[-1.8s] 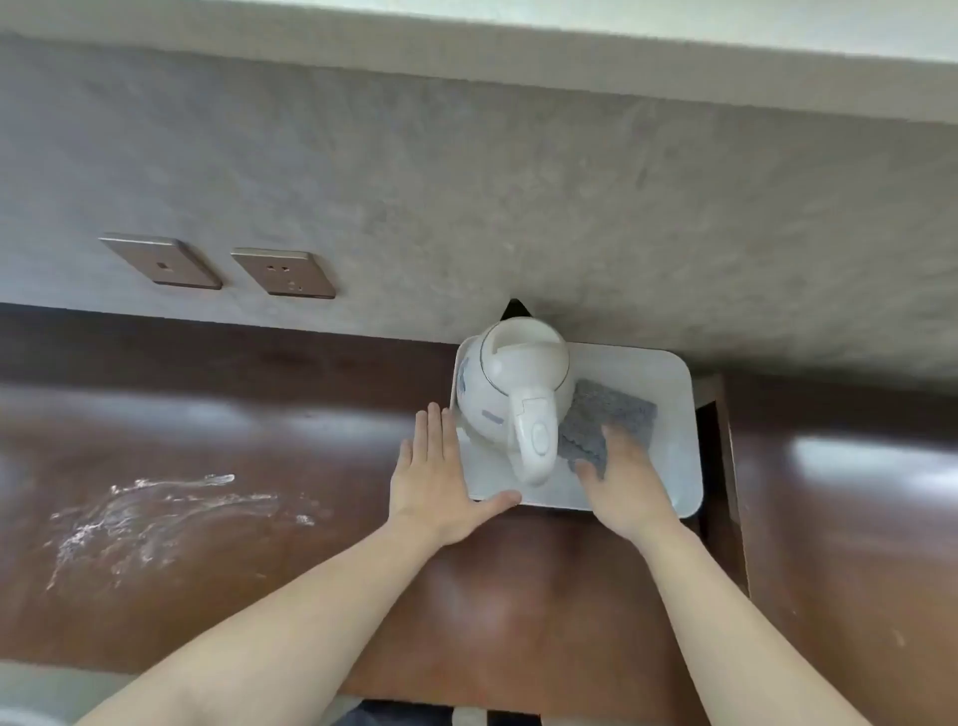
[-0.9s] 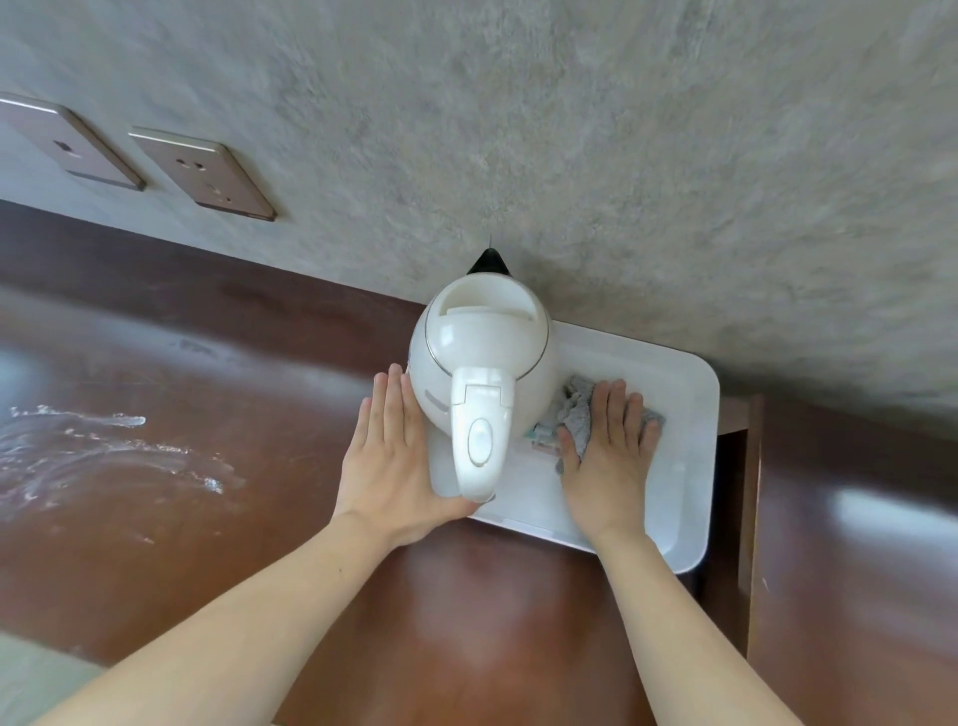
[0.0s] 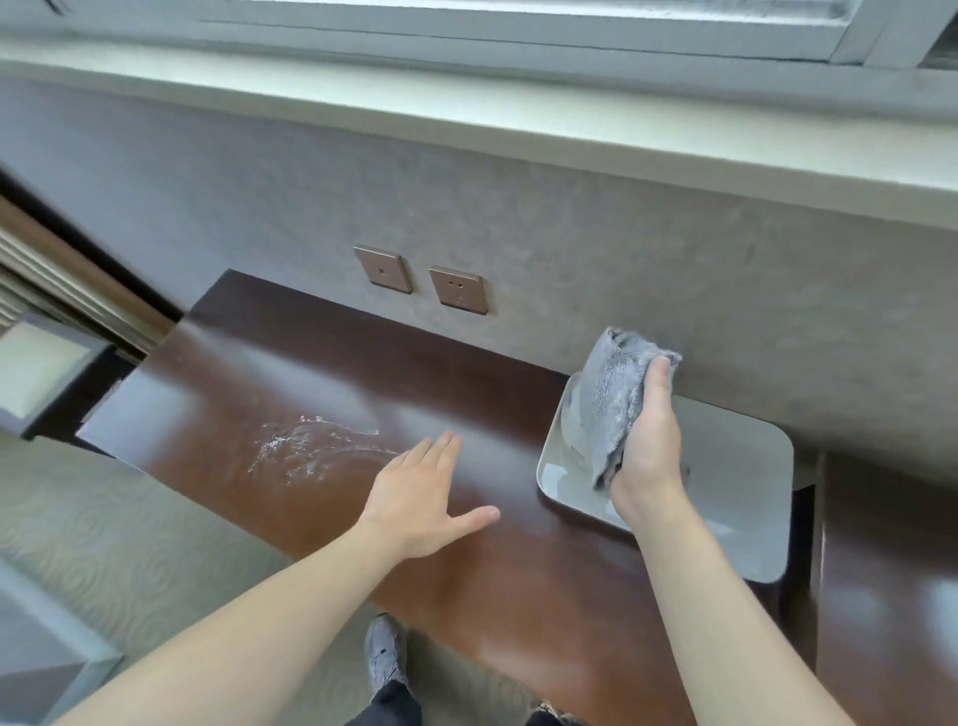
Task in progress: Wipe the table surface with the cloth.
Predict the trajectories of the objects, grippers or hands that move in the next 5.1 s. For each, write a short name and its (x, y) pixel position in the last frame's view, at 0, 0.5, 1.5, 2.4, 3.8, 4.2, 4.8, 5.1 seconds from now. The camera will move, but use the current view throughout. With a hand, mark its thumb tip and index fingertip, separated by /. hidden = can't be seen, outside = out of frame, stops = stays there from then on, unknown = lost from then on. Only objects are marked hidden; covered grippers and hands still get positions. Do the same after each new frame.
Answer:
grey cleaning cloth: (617, 398) (375, 473) (310, 496) (268, 480) (323, 428) (381, 402) (314, 380) (283, 421)
left hand: (495, 508)/(455, 429) (304, 506)/(299, 453) (251, 472)/(255, 416) (315, 382)/(315, 339) (313, 381)/(309, 339) (314, 382)/(311, 342) (307, 367)/(311, 340) (307, 368)/(309, 339)
right hand: (649, 355)/(605, 355) (423, 444)/(408, 452) (347, 497)/(331, 507) (268, 476)/(309, 468) (345, 432)/(369, 427) (398, 388)/(422, 379) (316, 383)/(336, 362) (281, 431)/(315, 404)

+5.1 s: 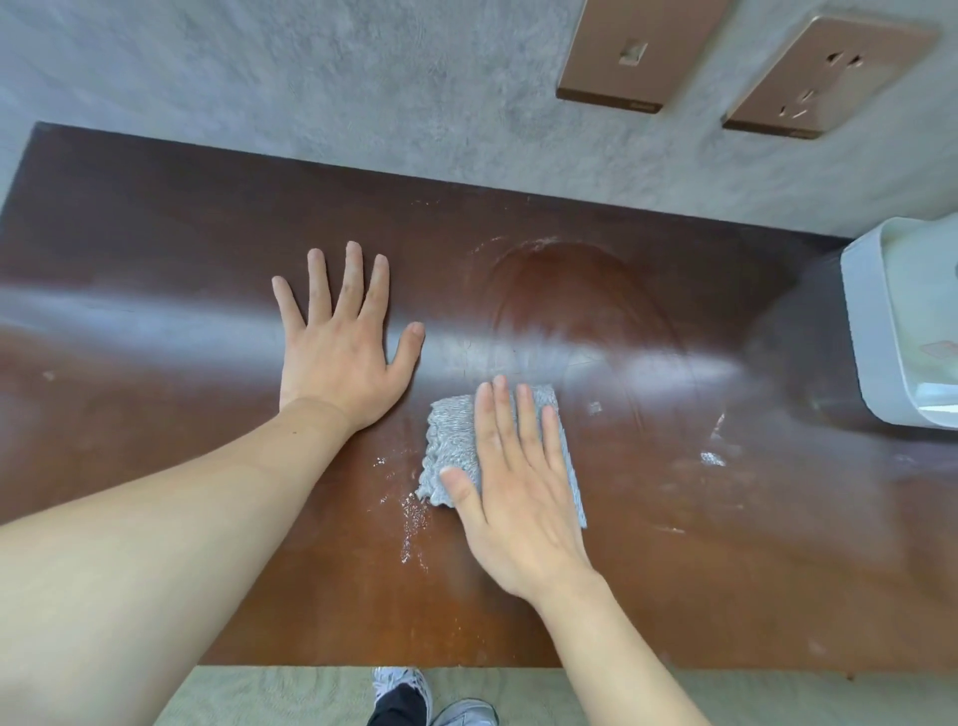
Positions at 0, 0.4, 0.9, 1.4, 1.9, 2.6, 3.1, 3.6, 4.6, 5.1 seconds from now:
grey cleaning cloth: (500, 454) (611, 283) (495, 299) (522, 284) (504, 465) (509, 507) (426, 554) (480, 380) (528, 329) (495, 491)
left hand: (415, 320)/(374, 259) (418, 322)/(376, 262) (419, 324)/(376, 259) (419, 330)/(376, 260) (422, 333)/(377, 260) (383, 399)/(364, 321) (365, 447)/(337, 366) (358, 442)/(336, 364) (340, 433)/(333, 367) (337, 426)/(336, 365)
right hand: (450, 463)/(487, 388) (581, 256)/(637, 232) (460, 293)/(477, 245) (492, 258)/(517, 219) (474, 450)/(509, 394) (502, 470)/(538, 418) (377, 524)/(438, 464) (441, 356)/(485, 306) (496, 295)/(562, 267) (454, 486)/(476, 420)

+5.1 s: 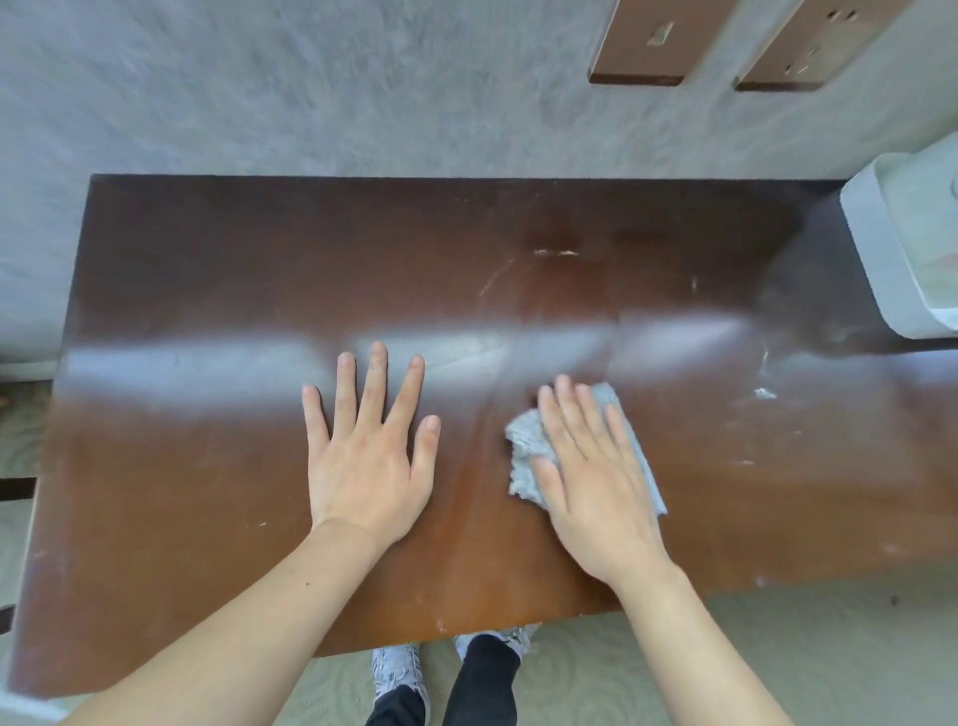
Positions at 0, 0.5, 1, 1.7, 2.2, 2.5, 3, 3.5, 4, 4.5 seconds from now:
grey cleaning cloth: (582, 451) (578, 259) (537, 337) (560, 343) (530, 267) (525, 222) (515, 443) (519, 455) (569, 363) (460, 571)
left hand: (428, 415)/(411, 361) (463, 313)/(416, 263) (444, 318)/(416, 267) (437, 315)/(406, 265) (445, 316)/(416, 265) (445, 316)/(416, 264) (443, 312)/(415, 261) (447, 314)/(417, 260) stops
right hand: (544, 453)/(551, 390) (553, 227)/(574, 192) (497, 333)/(509, 282) (522, 330)/(548, 318) (499, 274)/(509, 250) (497, 204)/(512, 190) (475, 444)/(502, 395) (484, 460)/(521, 403) (533, 355)/(575, 308) (412, 570)/(466, 504)

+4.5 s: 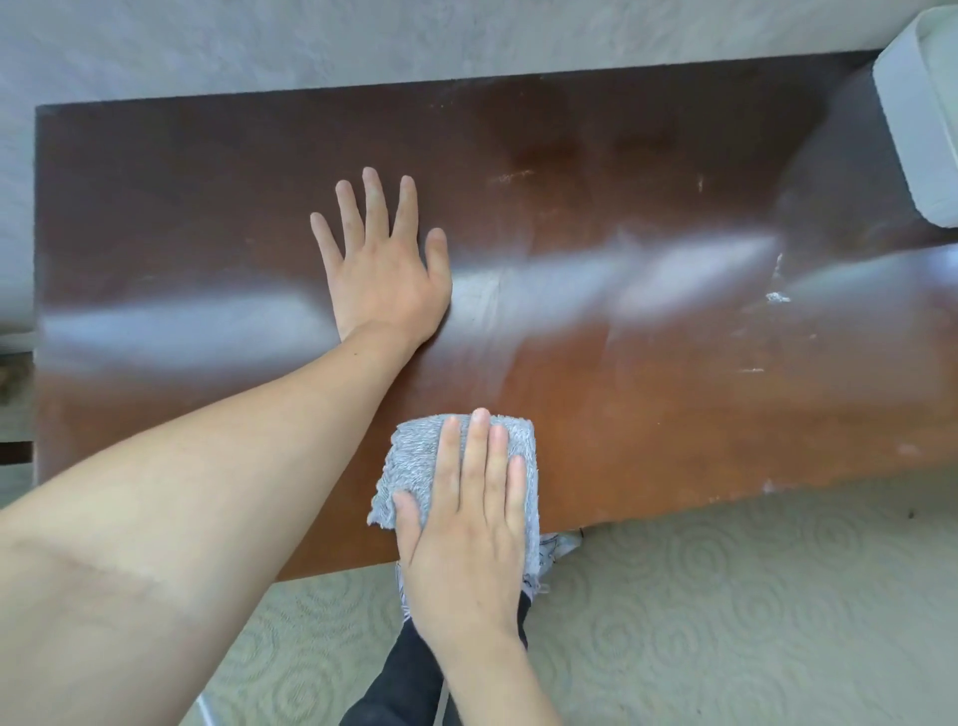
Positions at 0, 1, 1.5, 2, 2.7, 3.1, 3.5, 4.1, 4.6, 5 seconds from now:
grey cleaning cloth: (458, 491) (694, 275) (804, 330) (745, 196) (768, 112) (736, 256) (745, 129) (773, 259) (732, 361) (835, 304)
left hand: (427, 233)/(399, 183) (586, 259)/(548, 202) (656, 257)/(601, 196) (655, 255)/(600, 195) (651, 260)/(596, 205) (643, 252)/(595, 206) (640, 259)/(595, 204) (639, 259)/(595, 199) (641, 260)/(600, 197) (650, 257)/(602, 195)
right hand: (410, 492)/(461, 427) (660, 273)/(703, 222) (767, 331)/(805, 280) (723, 217)/(730, 152) (745, 98)/(783, 58) (702, 278)/(710, 218) (713, 126)/(742, 75) (733, 260)/(759, 208) (692, 366)/(734, 316) (805, 298)/(845, 256)

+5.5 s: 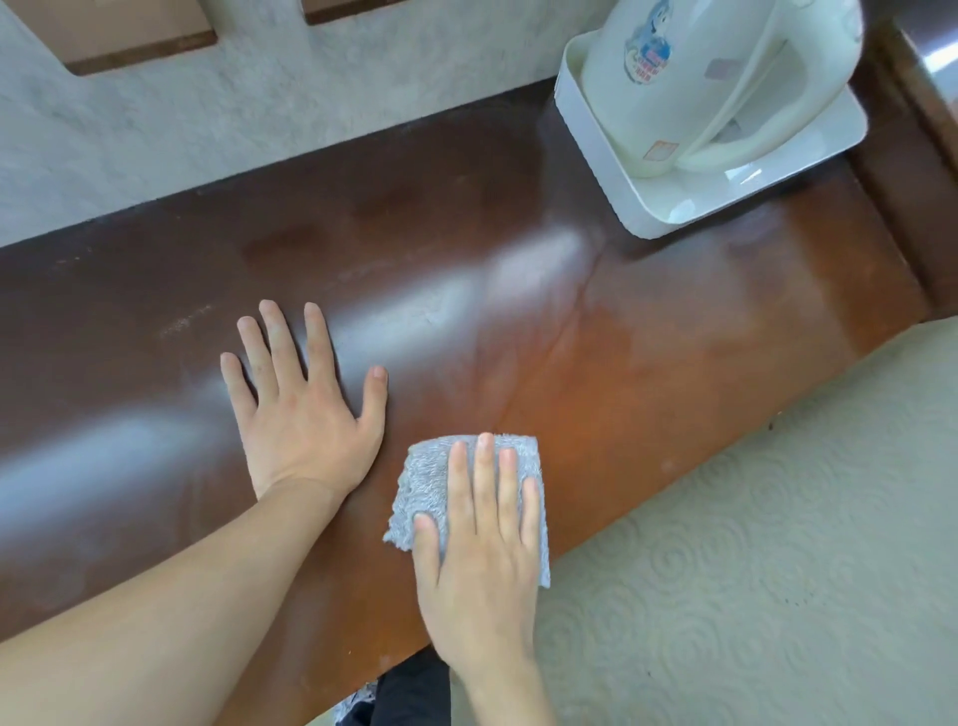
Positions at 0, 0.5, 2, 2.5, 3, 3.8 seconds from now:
grey cleaning cloth: (470, 504) (489, 191) (496, 174) (479, 267) (464, 432) (407, 555)
right hand: (428, 516)/(467, 450) (456, 185)/(491, 138) (467, 167)/(499, 126) (442, 279)/(453, 222) (425, 445)/(460, 383) (355, 582)/(389, 504)

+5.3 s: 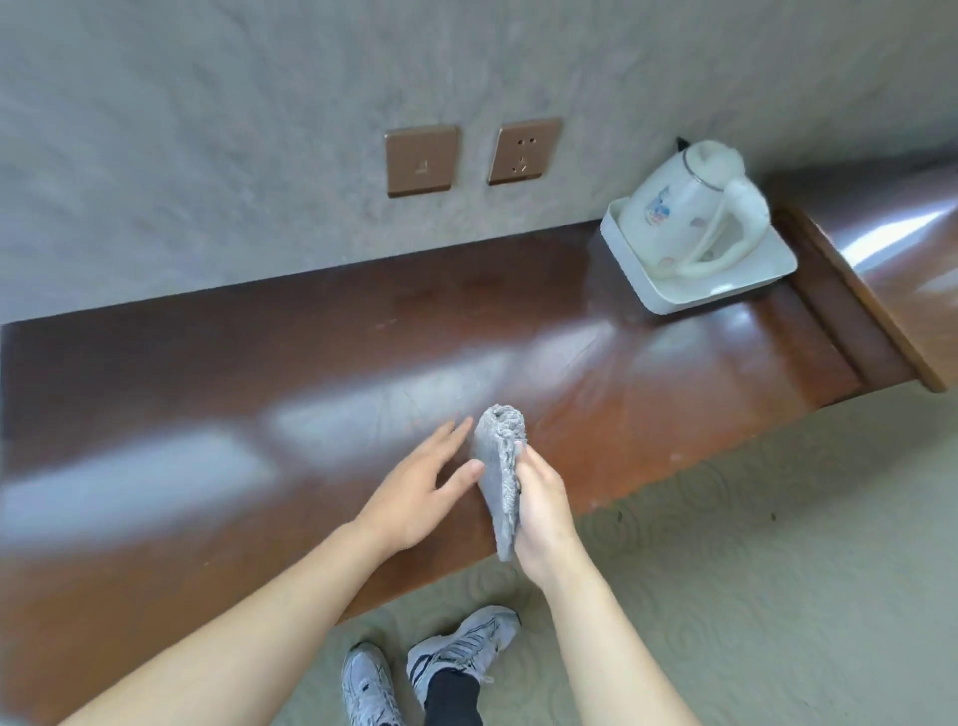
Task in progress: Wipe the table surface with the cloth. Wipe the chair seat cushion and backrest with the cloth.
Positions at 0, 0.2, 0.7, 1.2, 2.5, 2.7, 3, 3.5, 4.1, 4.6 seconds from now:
grey cleaning cloth: (500, 472) (469, 512) outside hidden hidden outside outside outside outside outside
left hand: (481, 464)/(471, 418) (444, 499)/(443, 483) outside unknown
right hand: (507, 454)/(476, 448) (502, 443)/(434, 464) outside unknown

